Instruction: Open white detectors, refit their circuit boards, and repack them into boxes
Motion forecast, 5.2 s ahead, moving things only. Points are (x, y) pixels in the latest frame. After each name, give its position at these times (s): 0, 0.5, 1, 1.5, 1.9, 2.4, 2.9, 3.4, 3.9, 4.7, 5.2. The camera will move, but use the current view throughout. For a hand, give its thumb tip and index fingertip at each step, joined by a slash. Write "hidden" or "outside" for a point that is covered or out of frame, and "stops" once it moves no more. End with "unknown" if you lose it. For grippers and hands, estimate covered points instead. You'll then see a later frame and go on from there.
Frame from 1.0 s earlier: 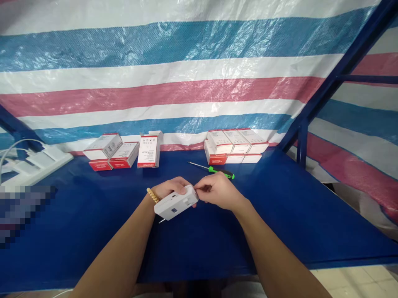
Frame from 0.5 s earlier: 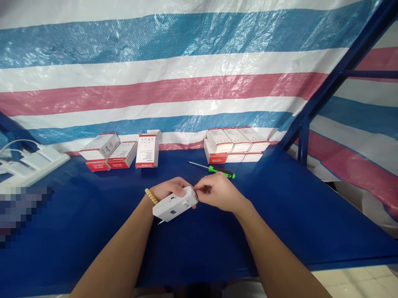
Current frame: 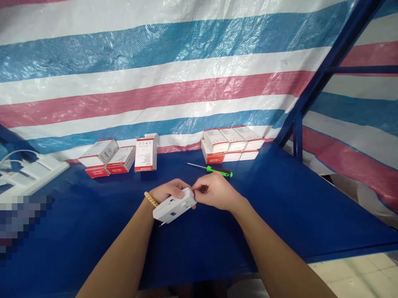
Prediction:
white detector: (175, 206) (175, 206) (174, 205) (173, 209) (173, 208) (174, 210) (174, 204) (174, 175) (176, 173) (184, 177) (179, 189)
left hand: (183, 197)/(195, 202) (183, 197)/(195, 201) (183, 199)/(195, 200) (182, 205)/(196, 202) (181, 204)/(195, 202) (183, 208)/(196, 203) (187, 203)/(196, 192) (179, 165)/(175, 157) (177, 161)/(170, 155) (174, 161)/(173, 173) (167, 177)/(165, 185)
right hand: (198, 193)/(194, 198) (197, 193)/(195, 198) (194, 200)/(194, 195) (192, 207)/(195, 197) (191, 204)/(194, 195) (198, 200)/(196, 199) (203, 189)/(204, 187) (206, 174)/(205, 175) (204, 175)/(198, 168) (185, 189)/(189, 164) (181, 202)/(184, 187)

